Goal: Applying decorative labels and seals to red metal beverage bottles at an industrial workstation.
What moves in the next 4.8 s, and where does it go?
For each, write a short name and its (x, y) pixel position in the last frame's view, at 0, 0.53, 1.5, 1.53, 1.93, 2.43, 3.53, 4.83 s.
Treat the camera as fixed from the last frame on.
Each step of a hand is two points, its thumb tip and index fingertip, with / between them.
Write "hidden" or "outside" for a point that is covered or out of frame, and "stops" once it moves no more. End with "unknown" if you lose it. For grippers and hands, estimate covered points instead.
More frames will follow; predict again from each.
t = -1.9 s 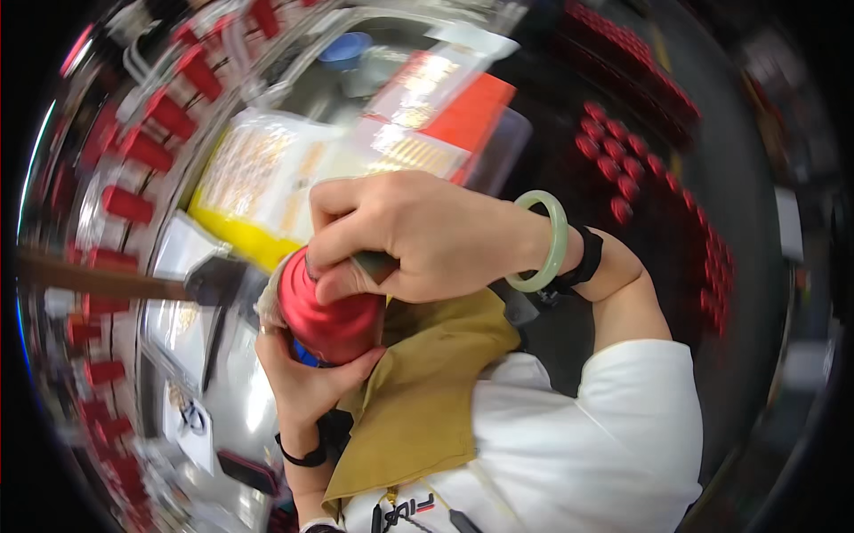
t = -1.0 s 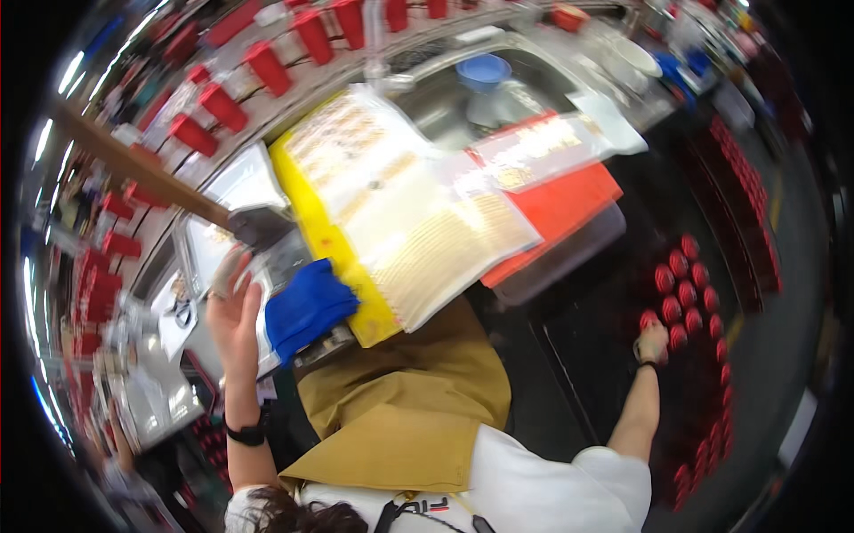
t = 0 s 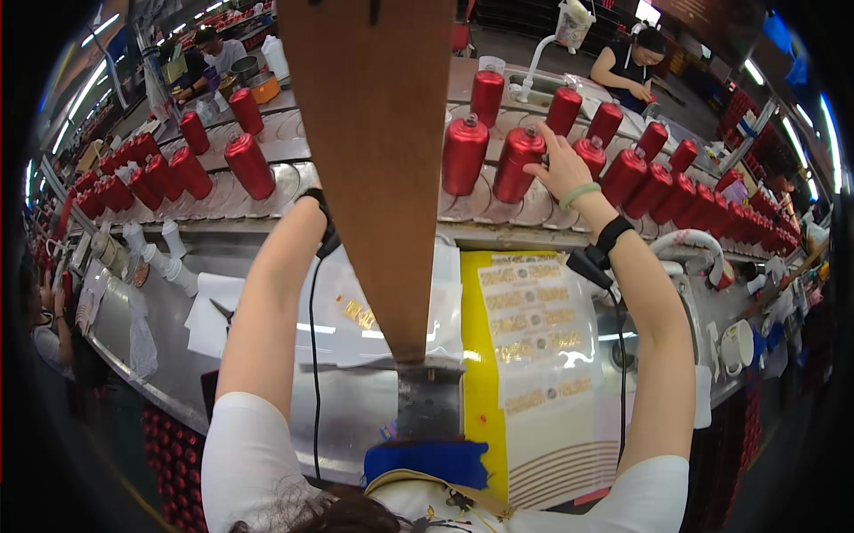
red metal bottle: (518, 165) (561, 188) (418, 486) (417, 476) (431, 459) (434, 443) (428, 439) (432, 447)
red metal bottle: (299, 193) (292, 217) (236, 383) stops
gold Chinese character decal: (356, 313) (356, 313) (356, 313) (356, 313) (356, 313) (356, 313) (384, 317) (423, 461)
dark flat squeegee card: hidden hidden (503, 440) (498, 440) (482, 428) (503, 340) hidden (483, 450)
left hand: (372, 135)/(335, 121) (310, 203)/(280, 169) (339, 446)/(243, 388) (377, 463)/(290, 400) (437, 436)/(426, 406) (453, 444)/(400, 389) (462, 455)/(400, 387) (420, 436)/(414, 401)
right hand: (526, 168)/(538, 121) (565, 192)/(580, 163) (465, 479)/(480, 426) (460, 480)/(473, 428) (447, 431)/(455, 385) (473, 347)/(463, 324) (393, 315)/(396, 305) (439, 458)/(445, 442)

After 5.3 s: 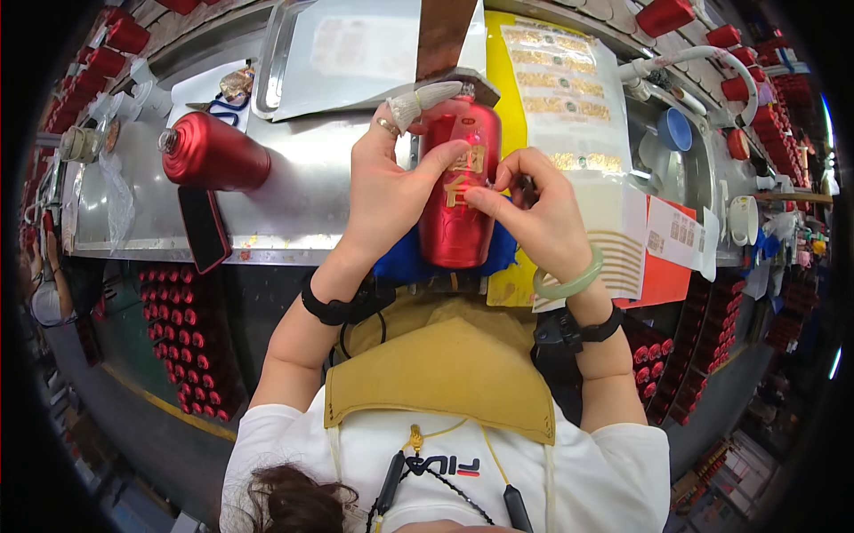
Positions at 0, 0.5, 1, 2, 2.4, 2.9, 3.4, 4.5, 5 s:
dark flat squeegee card: (526, 191) (522, 121) (516, 117) (526, 127) (528, 160) (525, 128) (524, 124) (531, 147) (522, 143)
left hand: (461, 152)/(448, 91) (445, 143)/(414, 106) unknown
right hand: (471, 197)/(503, 192) (463, 118)/(488, 112) (452, 117)/(479, 111) (472, 122)/(483, 110) (472, 150)/(489, 113) (469, 120)/(482, 118) (469, 116)/(480, 118) (476, 145)/(493, 114) (462, 146)/(488, 113)

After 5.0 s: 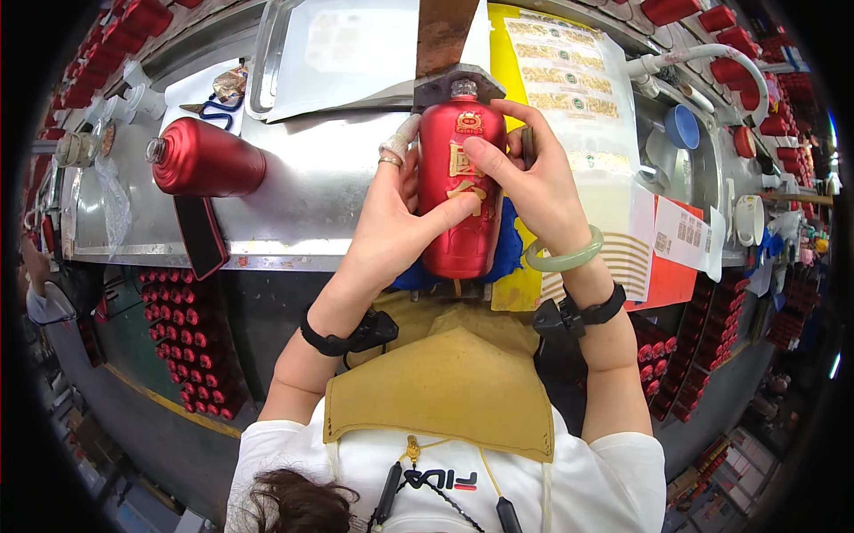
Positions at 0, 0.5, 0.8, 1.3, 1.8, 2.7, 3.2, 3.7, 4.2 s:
red metal bottle: (462, 184) (461, 185) (461, 183) (460, 184) (460, 183) (464, 185) (464, 181) (444, 183) (460, 182)
gold Chinese character decal: (467, 171) (468, 171) (466, 167) (467, 174) (467, 174) (464, 173) (460, 171) (442, 173) (471, 164)
gold ornamental band decal with green seal: (575, 103) (575, 103) (575, 103) (575, 103) (575, 103) (575, 103) (574, 112) (583, 124) (616, 128)
dark flat squeegee card: (528, 144) (528, 145) (527, 143) (461, 164) (446, 266) (548, 169) (598, 160) (654, 160) hidden
left hand: (479, 195)/(428, 121) (491, 202)/(431, 121) (477, 186)/(428, 118) (406, 154)/(417, 128) (407, 155)/(427, 132) (464, 200)/(472, 122) (450, 259)/(425, 129) (427, 250)/(412, 159) (441, 260)/(387, 138)
right hand: (465, 148)/(492, 112) (466, 148)/(493, 113) (465, 145)/(492, 109) (502, 175)/(490, 147) (486, 257)/(477, 242) (527, 175)/(548, 151) (609, 150)/(598, 127) (654, 133)/(642, 137) (636, 138)/(651, 147)

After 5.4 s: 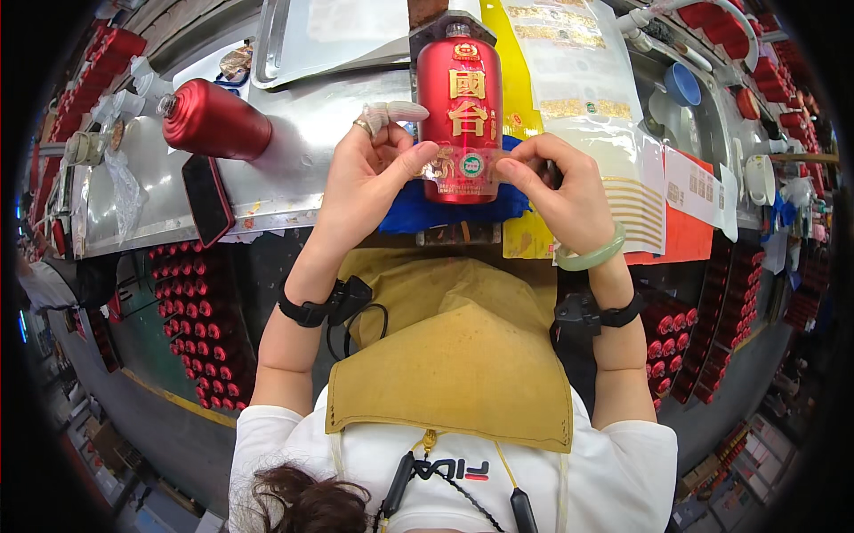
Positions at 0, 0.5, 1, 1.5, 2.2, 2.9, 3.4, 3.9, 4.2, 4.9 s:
gold Chinese character decal: (467, 96) (467, 96) (467, 96) (467, 96) (467, 96) (467, 96) (467, 96) (467, 96) (467, 96) (447, 98)
gold ornamental band decal with green seal: (471, 165) (467, 165) (468, 164) (467, 163) (466, 164) (467, 165) (467, 165) (464, 165) (468, 165) (452, 163)
dark flat squeegee card: (548, 172) (547, 167) (540, 166) (539, 165) (538, 166) (539, 166) (541, 166) (547, 142) (552, 154) (509, 183)
right hand: (501, 169)/(511, 169) (503, 164)/(510, 164) (502, 159)/(502, 160) (500, 158)/(502, 161) (500, 158)/(500, 160) (499, 159)/(501, 162) (499, 159)/(502, 163) (551, 133)/(549, 108) (537, 154)/(542, 129) (460, 211)/(509, 108)

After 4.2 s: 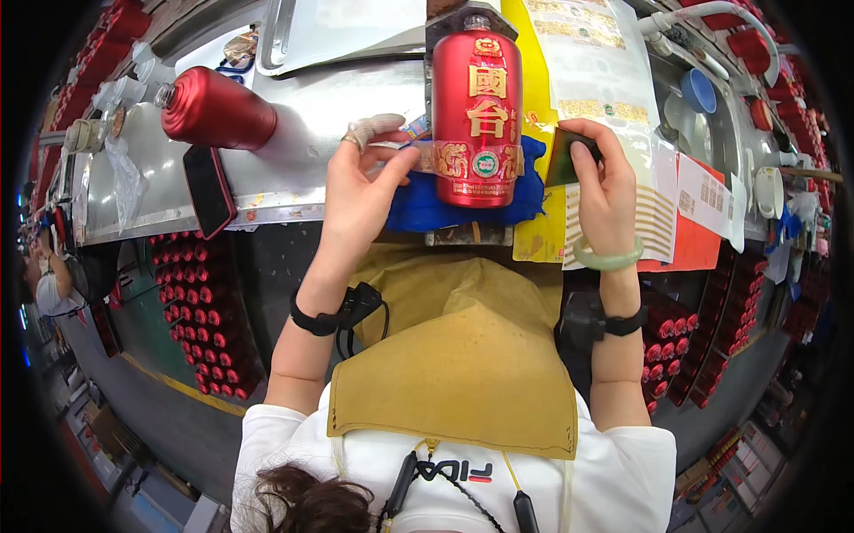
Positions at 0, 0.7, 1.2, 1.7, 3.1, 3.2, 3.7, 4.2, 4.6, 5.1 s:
red metal bottle: (476, 117) (474, 114) (475, 112) (473, 117) (497, 106) (494, 111) (487, 132) (473, 107) stops
gold Chinese character decal: (488, 95) (465, 94) (446, 91) hidden (485, 88) (486, 90) (523, 119) hidden hidden hidden
gold ornamental band decal with green seal: (483, 164) (467, 162) (454, 160) (468, 163) (488, 149) (489, 152) (479, 180) (485, 147) (488, 159) (491, 159)
dark flat squeegee card: (570, 157) (526, 186) (512, 164) (553, 163) (515, 165) (528, 139) (509, 149) (488, 160) (521, 165) (541, 197)
left hand: (414, 149)/(403, 121) (480, 205)/(438, 127) (472, 194)/(434, 116) (466, 197)/(433, 121) (497, 178)/(447, 101) (494, 177)/(444, 100) (483, 203)/(441, 124) (476, 187)/(427, 105) (484, 199)/(420, 104) (461, 159)/(426, 84)
right hand: (554, 156)/(561, 130) (473, 212)/(530, 108) (522, 148)/(528, 121) (551, 154)/(559, 136) (524, 162)/(508, 149) (531, 149)/(516, 133) (508, 204)/(496, 196) (518, 177)/(509, 169) (530, 189)/(524, 176) (480, 199)/(536, 168)

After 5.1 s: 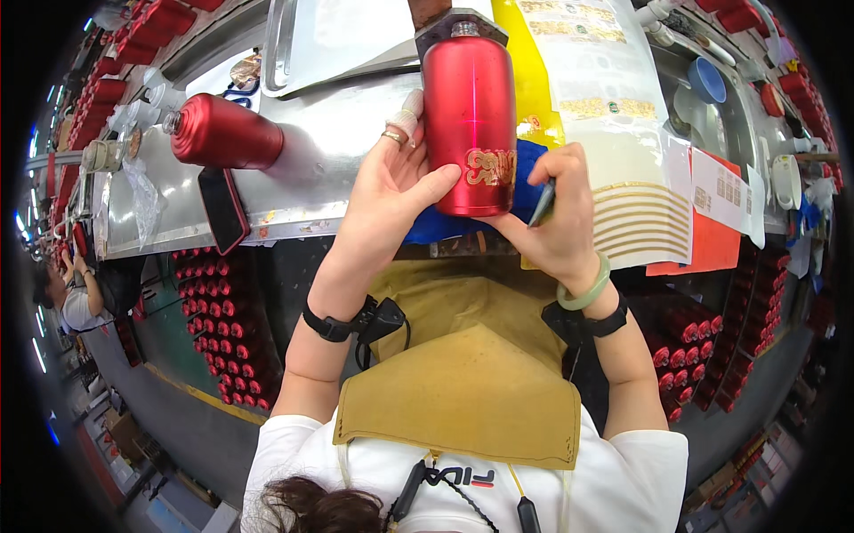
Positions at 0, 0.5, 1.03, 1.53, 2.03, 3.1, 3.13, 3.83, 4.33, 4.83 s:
red metal bottle: (470, 123) (470, 122) (471, 122) (472, 122) (474, 122) (485, 120) (479, 120) (450, 108) (473, 127) (472, 123)
gold Chinese character decal: hidden hidden hidden hidden hidden hidden hidden hidden (510, 87) (475, 95)
gold ornamental band decal with green seal: (490, 167) (487, 166) (483, 168) (477, 167) (487, 165) (505, 152) (501, 151) (486, 160) (476, 167) (477, 164)
dark flat squeegee card: (543, 203) (545, 206) (548, 176) (553, 161) (585, 113) hidden hidden hidden (523, 112) (587, 123)
left hand: (458, 169)/(422, 96) (469, 173)/(423, 102) (457, 167)/(434, 118) (468, 191)/(471, 141) (472, 201)/(454, 146) (514, 200)/(453, 130) (513, 199)/(444, 126) (477, 204)/(408, 131) (476, 203)/(427, 122) (472, 202)/(464, 153)
right hand: (483, 208)/(536, 174) (484, 206)/(531, 186) (493, 167)/(526, 168) (526, 160)/(547, 133) (593, 126)/(604, 91) (520, 137)/(502, 122) (514, 140)/(494, 124) (477, 181)/(451, 161) (530, 133)/(519, 115) (589, 106)/(607, 78)

